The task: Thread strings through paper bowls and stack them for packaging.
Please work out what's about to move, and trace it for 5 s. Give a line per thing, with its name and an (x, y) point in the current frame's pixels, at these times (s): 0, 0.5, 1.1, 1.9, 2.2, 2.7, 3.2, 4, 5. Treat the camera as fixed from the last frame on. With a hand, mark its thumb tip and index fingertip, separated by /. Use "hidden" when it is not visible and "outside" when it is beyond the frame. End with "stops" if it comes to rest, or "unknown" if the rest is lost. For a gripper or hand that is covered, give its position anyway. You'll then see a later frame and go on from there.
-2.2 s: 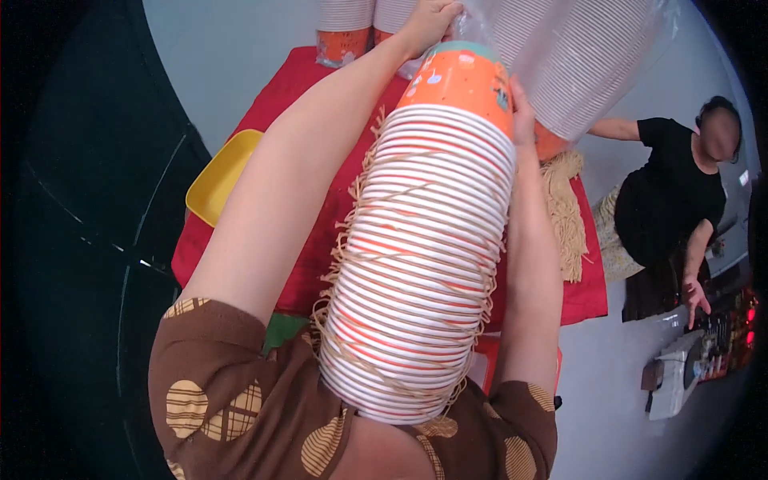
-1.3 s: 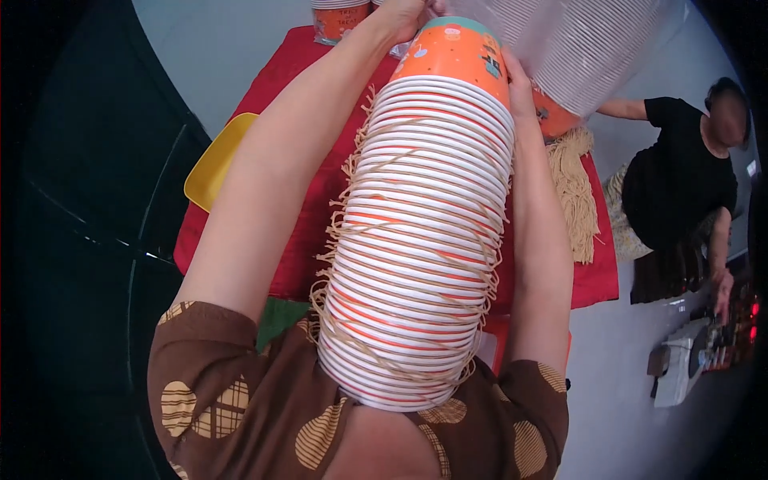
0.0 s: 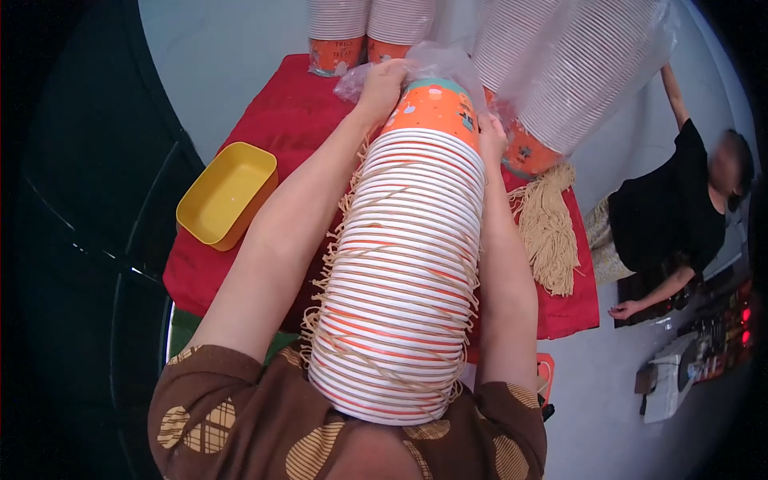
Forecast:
clear plastic bag: (430, 62) (438, 73) (432, 80) (425, 87) (427, 101) (417, 136) (410, 174) (405, 193) (408, 208)
left hand: (411, 69)/(422, 67) (392, 82)/(398, 86) (387, 108)/(390, 118) (361, 124)/(374, 130) (371, 153)/(373, 164) (352, 195)/(351, 205) (325, 259)/(313, 267) (372, 100)/(365, 124) (357, 238)/(366, 240)
right hand: (477, 114)/(473, 113) (490, 123)/(480, 128) (486, 124)/(482, 136) (487, 132)/(478, 138) (494, 155)/(487, 159) (471, 209)/(469, 209) (470, 277)/(468, 278) (494, 152)/(478, 160) (468, 263)/(449, 239)

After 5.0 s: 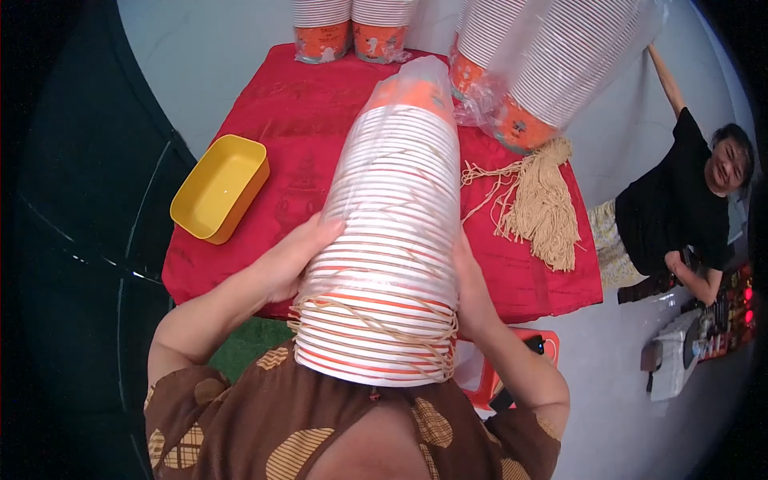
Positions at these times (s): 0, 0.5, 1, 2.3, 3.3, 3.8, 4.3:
stack of paper bowls with string handles: (392, 218) (391, 217) (390, 213) (391, 218) (391, 213) (400, 168) (406, 108)
clear plastic bag: (396, 186) (392, 190) (394, 186) (393, 193) (394, 192) (403, 136) (414, 65)
left hand: (344, 218)/(356, 221) (305, 111)/(305, 135) (389, 85)/(413, 112) (323, 242)/(348, 259) (333, 212)/(359, 227) (337, 129)/(372, 148) (372, 62)/(396, 77)
right hand: (460, 237)/(440, 215) (527, 178)/(502, 186) (455, 107)/(418, 118) (460, 267)/(436, 253) (455, 243)/(439, 221) (480, 174)/(448, 158) (462, 102)/(434, 102)

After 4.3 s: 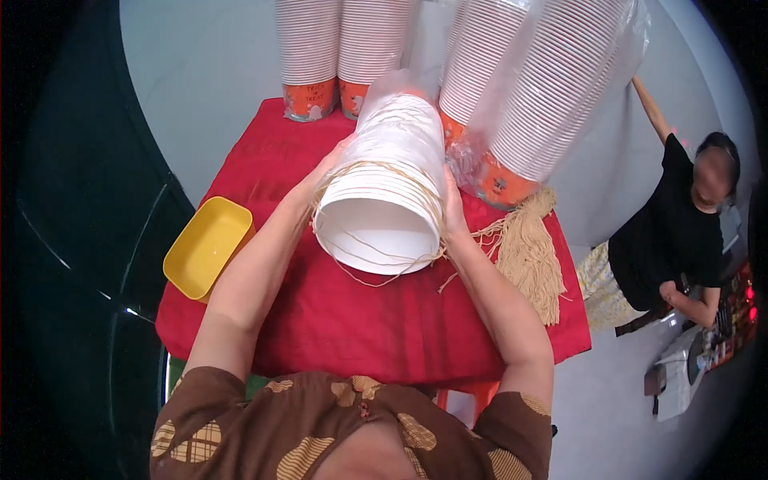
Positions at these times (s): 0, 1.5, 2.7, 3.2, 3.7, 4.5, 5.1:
stack of paper bowls with string handles: (389, 174) (389, 166) (395, 163) (396, 160) (392, 164) stops
left hand: (354, 130)/(379, 142) (342, 168)/(342, 170) (347, 166)/(350, 156) (344, 161)/(348, 153) (357, 166)/(340, 165) (346, 174)/(348, 162) (344, 176)/(350, 159)
right hand: (445, 165)/(418, 164) (435, 174)/(437, 168) (444, 175)/(444, 166) (444, 183)/(443, 149) (581, 165)/(589, 156) (623, 143)/(638, 127) (575, 236)/(573, 234)

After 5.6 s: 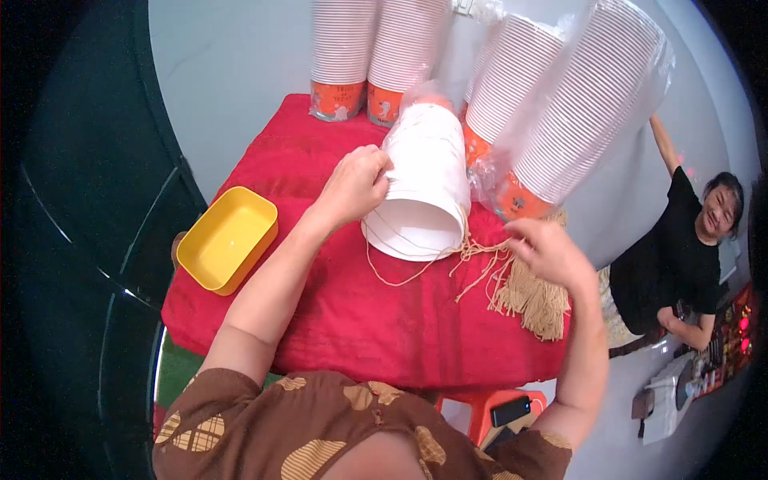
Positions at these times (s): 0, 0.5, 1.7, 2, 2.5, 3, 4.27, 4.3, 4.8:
stack of paper bowls with string handles: (420, 174) (418, 173) (417, 175) (416, 179) (425, 179) (429, 194) (423, 179) (422, 179) (416, 179)
clear plastic bag: (425, 142) (423, 144) (423, 141) (422, 147) (432, 152) (447, 170) (430, 142) stops
left hand: (380, 177)/(384, 167) (377, 180)/(380, 174) (382, 171)/(380, 163) (389, 170)/(384, 165) (381, 167)/(371, 156) (388, 171)/(382, 164) (371, 180)/(373, 165) (370, 179)/(373, 163) (365, 160)/(345, 157)
right hand: (513, 244)/(511, 228) (669, 188)/(675, 169) (475, 184)/(468, 190) (462, 206)/(458, 187) (472, 196)/(487, 187) (468, 205)/(471, 197) (467, 201)/(479, 167) (466, 201)/(478, 166) (456, 209)/(472, 175)

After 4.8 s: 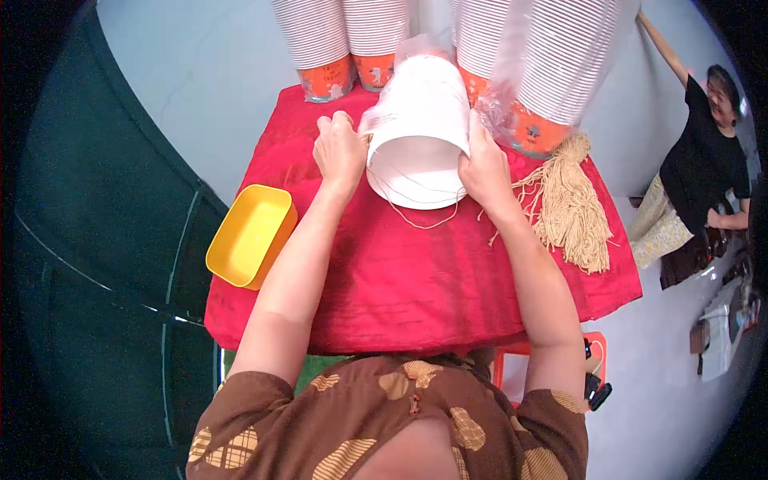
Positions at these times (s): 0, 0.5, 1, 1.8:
stack of paper bowls with string handles: (420, 127) (420, 126) (423, 130) (433, 140)
clear plastic bag: (420, 90) (413, 97) (412, 156) (429, 250)
left hand: (366, 123)/(346, 125) (357, 159)/(332, 156) (368, 219)/(366, 213) (338, 326)/(347, 318)
right hand: (470, 148)/(477, 110) (466, 145)/(479, 110) (464, 151)/(475, 116) (478, 359)/(443, 340)

